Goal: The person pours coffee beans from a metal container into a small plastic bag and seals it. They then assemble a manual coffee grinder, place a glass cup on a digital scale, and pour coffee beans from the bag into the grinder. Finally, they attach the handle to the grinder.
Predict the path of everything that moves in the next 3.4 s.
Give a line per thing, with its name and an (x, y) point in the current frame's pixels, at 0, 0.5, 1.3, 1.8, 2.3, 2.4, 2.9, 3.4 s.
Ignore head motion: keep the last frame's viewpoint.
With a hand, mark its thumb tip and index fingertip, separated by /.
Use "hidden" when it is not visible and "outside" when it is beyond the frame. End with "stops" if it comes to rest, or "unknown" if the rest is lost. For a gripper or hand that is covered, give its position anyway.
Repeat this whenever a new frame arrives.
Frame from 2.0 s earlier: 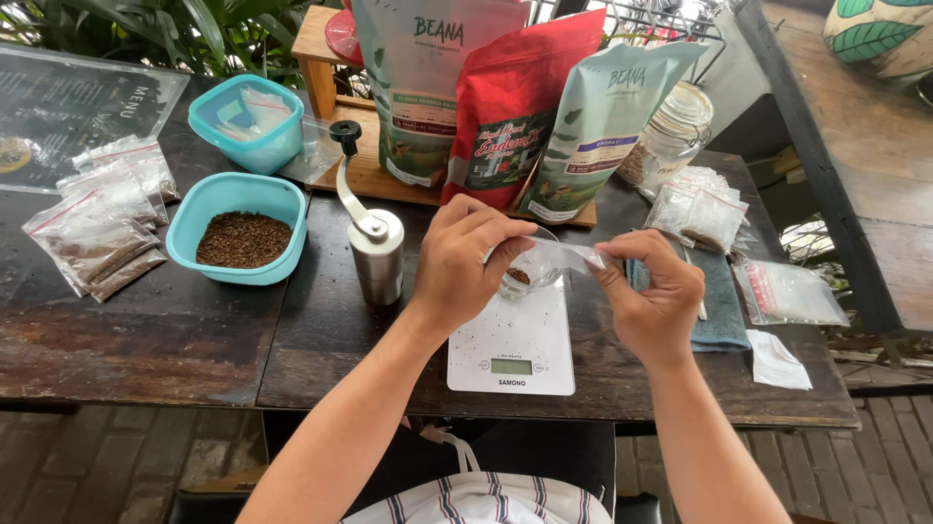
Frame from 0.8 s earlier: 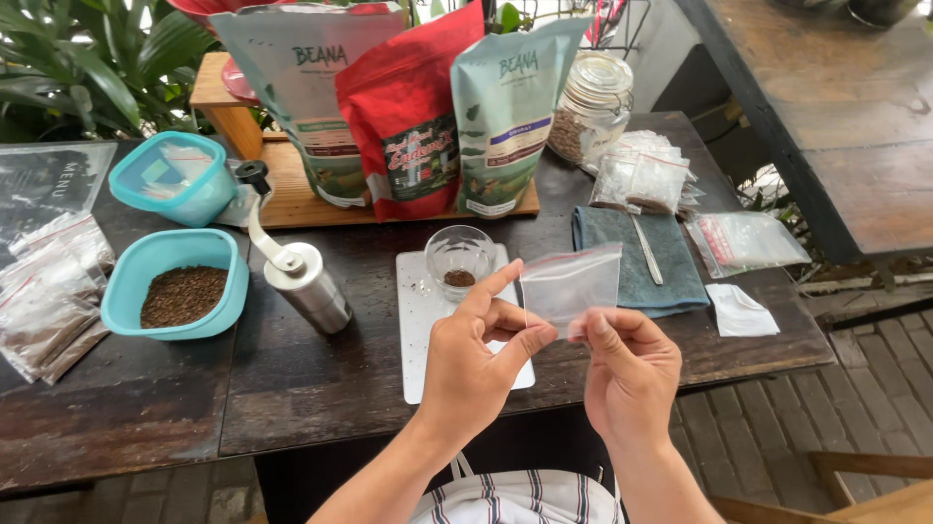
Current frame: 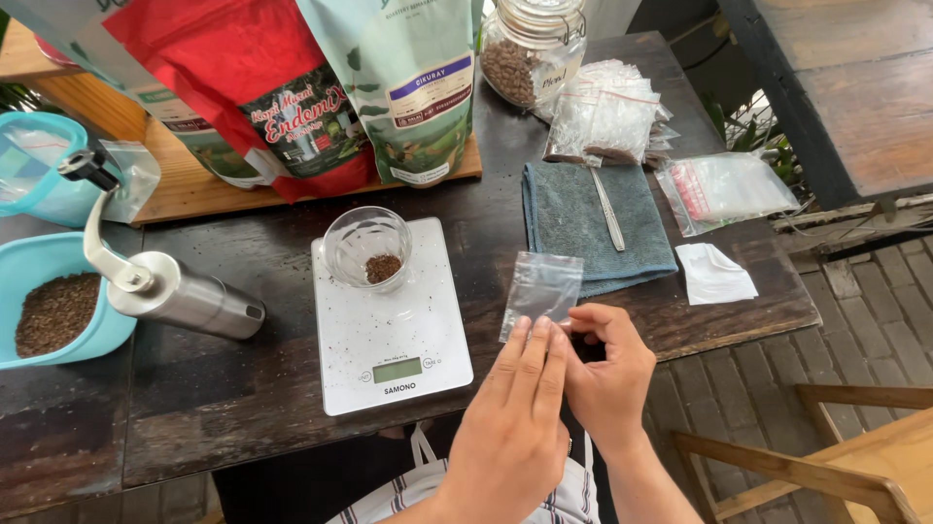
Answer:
small empty clear zip bag: (541, 293) (526, 291) (521, 291) (529, 304) stops
metal crank handle with black knob: (93, 230) (93, 230) (93, 230) (93, 230) (93, 230) (93, 230) (101, 225) (133, 186)
left hand: (557, 399)/(558, 336) (568, 401)/(549, 332) (559, 393)/(545, 336) (564, 480)/(576, 432) (391, 516)/(377, 442) (264, 426)/(29, 440) (200, 297)/(115, 270) (189, 308)/(123, 280)
right hand: (557, 326)/(569, 316) (569, 317)/(555, 301) (535, 354)/(534, 311) (574, 433)/(560, 361) (402, 523)/(406, 405) outside/(220, 483) (133, 273)/(126, 229) (119, 248)/(111, 204)

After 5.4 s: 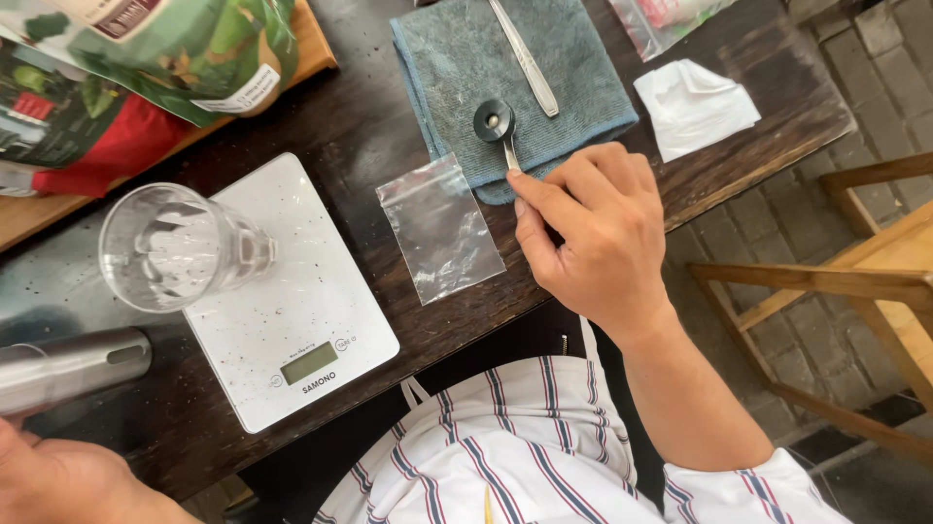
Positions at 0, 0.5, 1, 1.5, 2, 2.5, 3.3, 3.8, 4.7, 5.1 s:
steel coffee grinder body: hidden (69, 378) (23, 362) outside (21, 341) outside outside outside stops
metal crank handle with black knob: (507, 146) (513, 157) (509, 137) (508, 161) (520, 168) stops
right hand: (525, 190)/(512, 180) (537, 186)/(517, 193) (519, 170)/(512, 159) (487, 174)/(511, 133) (229, 377)/(201, 335) outside outside outside outside outside

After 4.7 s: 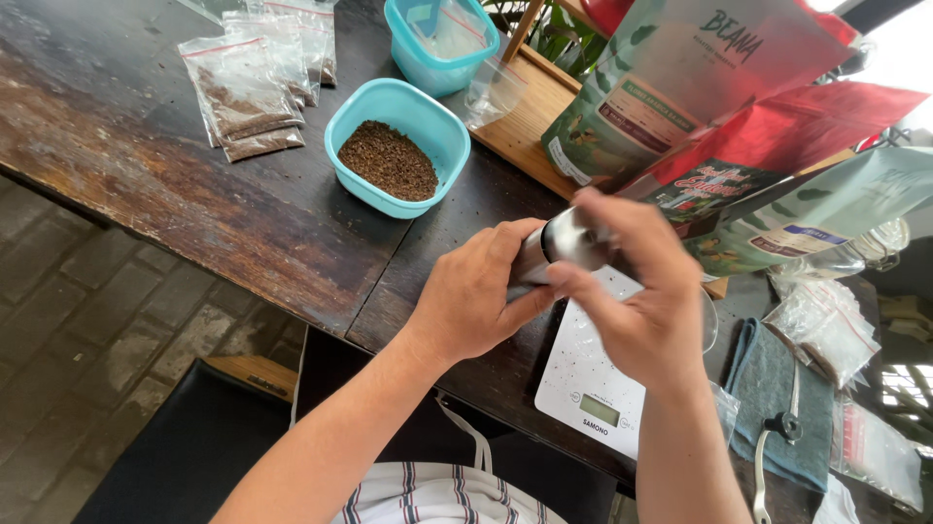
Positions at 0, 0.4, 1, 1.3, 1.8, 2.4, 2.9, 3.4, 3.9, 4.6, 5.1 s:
steel coffee grinder body: (536, 255) (541, 255) (536, 258) (542, 255) (532, 255) (526, 256) (518, 260) (509, 261) (523, 252) (534, 257) (549, 262)
round steel grinder lid: (579, 239) (589, 234) (576, 238) (637, 260) (761, 407) (826, 479) (779, 466) (801, 466) stops
clear glass cup: (706, 320) (706, 320) (706, 320) (706, 320) (706, 320) (706, 320) (706, 320) (706, 320) (706, 320) (706, 320) (675, 316)
left hand: (559, 286)/(542, 228) (560, 286)/(542, 231) (561, 286)/(541, 230) (558, 287)/(541, 231) (546, 286)/(528, 240) (535, 278)/(526, 221) (534, 271)/(515, 225) (523, 265)/(507, 235) (535, 276)/(521, 225) (549, 289)/(527, 237) (563, 295)/(546, 236)
right hand: (553, 267)/(577, 201) (558, 265)/(593, 189) (561, 270)/(584, 205) (629, 292)/(699, 217) (775, 442)/(860, 419) (824, 482)/(858, 502) (780, 478)/(832, 461) (807, 485)/(854, 472) (894, 518)/(915, 513) (736, 409)/(842, 379) (626, 330)/(726, 276)

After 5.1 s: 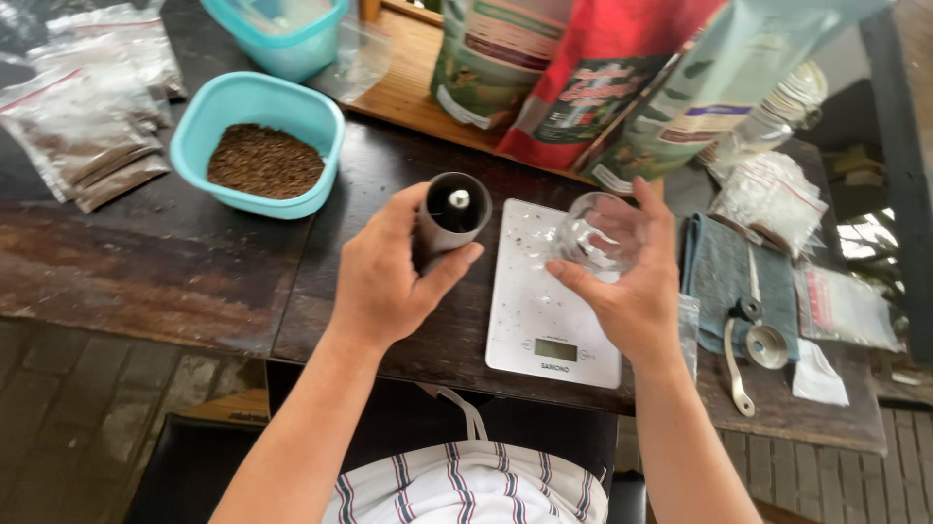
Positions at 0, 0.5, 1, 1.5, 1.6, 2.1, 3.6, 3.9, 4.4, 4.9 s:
steel coffee grinder body: (449, 218) (457, 217) (509, 194) (515, 217) (509, 220) (511, 225) (514, 234) (511, 239) stops
clear glass cup: (599, 237) (609, 239) (634, 232) (655, 209) (647, 204) (609, 192) (583, 208) (578, 208) (560, 191) (579, 210)
left hand: (472, 248)/(439, 193) (490, 256)/(449, 188) (545, 238)/(526, 191) (545, 259)/(535, 215) (537, 259)/(529, 216) (536, 265)/(524, 228) (534, 272)/(526, 232) (531, 284)/(518, 247) (526, 294)/(538, 244) (526, 289)/(529, 247)
right hand: (553, 265)/(638, 182) (558, 268)/(633, 197) (575, 264)/(655, 175) (594, 255)/(677, 129) (589, 254)/(668, 125) (574, 241)/(606, 112) (626, 264)/(511, 151) (630, 262)/(517, 153) (601, 223)/(473, 209) (621, 262)/(518, 164)

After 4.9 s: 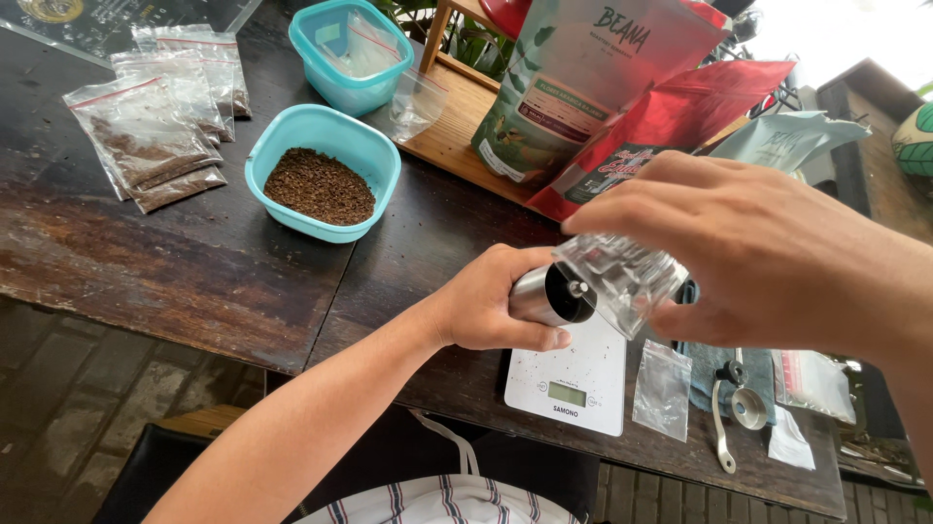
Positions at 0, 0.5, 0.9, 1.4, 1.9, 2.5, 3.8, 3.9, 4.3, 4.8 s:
steel coffee grinder body: (551, 295) (546, 281) (544, 278) (541, 268) (544, 254) (526, 238) (520, 242) (520, 243) (522, 242) (523, 252)
clear glass cup: (624, 274) (649, 263) (642, 260) (649, 249) (633, 286) (640, 285) (632, 280) (632, 280) (644, 281) (644, 281)
left hand: (565, 337)/(567, 298) (570, 324)/(560, 287) (570, 317)/(557, 285) (571, 308)/(558, 277) (572, 291)/(559, 268) (563, 275)/(551, 257) (551, 281)/(544, 252) (552, 281)/(544, 252) (554, 280)/(545, 252) (552, 278)/(537, 246)
right hand: (654, 322)/(577, 228) (646, 324)/(611, 211) (627, 219)/(615, 260) (664, 216)/(613, 230) (595, 330)/(626, 251) (612, 318)/(645, 238) (603, 315)/(633, 234) (603, 316)/(633, 233) (607, 321)/(642, 230) (794, 327)/(830, 297)

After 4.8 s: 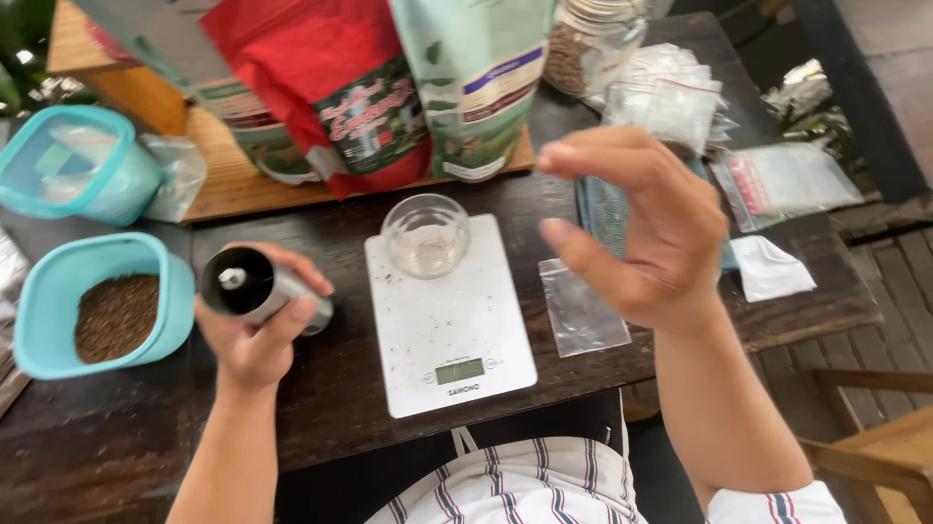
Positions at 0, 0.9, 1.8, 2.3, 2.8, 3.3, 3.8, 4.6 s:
steel coffee grinder body: (262, 291) (250, 306) (276, 300) (294, 294) (289, 308) (287, 314) (275, 317) (284, 317)
round steel grinder lid: (691, 266) (692, 267) (745, 253) (396, 276) (287, 297) (301, 300) (299, 299) (314, 299)
left hand: (311, 297)/(292, 266) (258, 312)/(239, 271) (334, 306)/(310, 288) (338, 310)/(313, 282) (327, 327)/(316, 286) (312, 346)/(320, 272) (289, 351)/(312, 279) (307, 344)/(306, 277)
right hand: (553, 219)/(564, 162) (664, 274)/(713, 234) (718, 269)/(768, 230) (381, 328)/(414, 282) (260, 358)/(286, 328) (275, 366)/(290, 334) (277, 354)/(271, 279) (272, 363)/(264, 277)

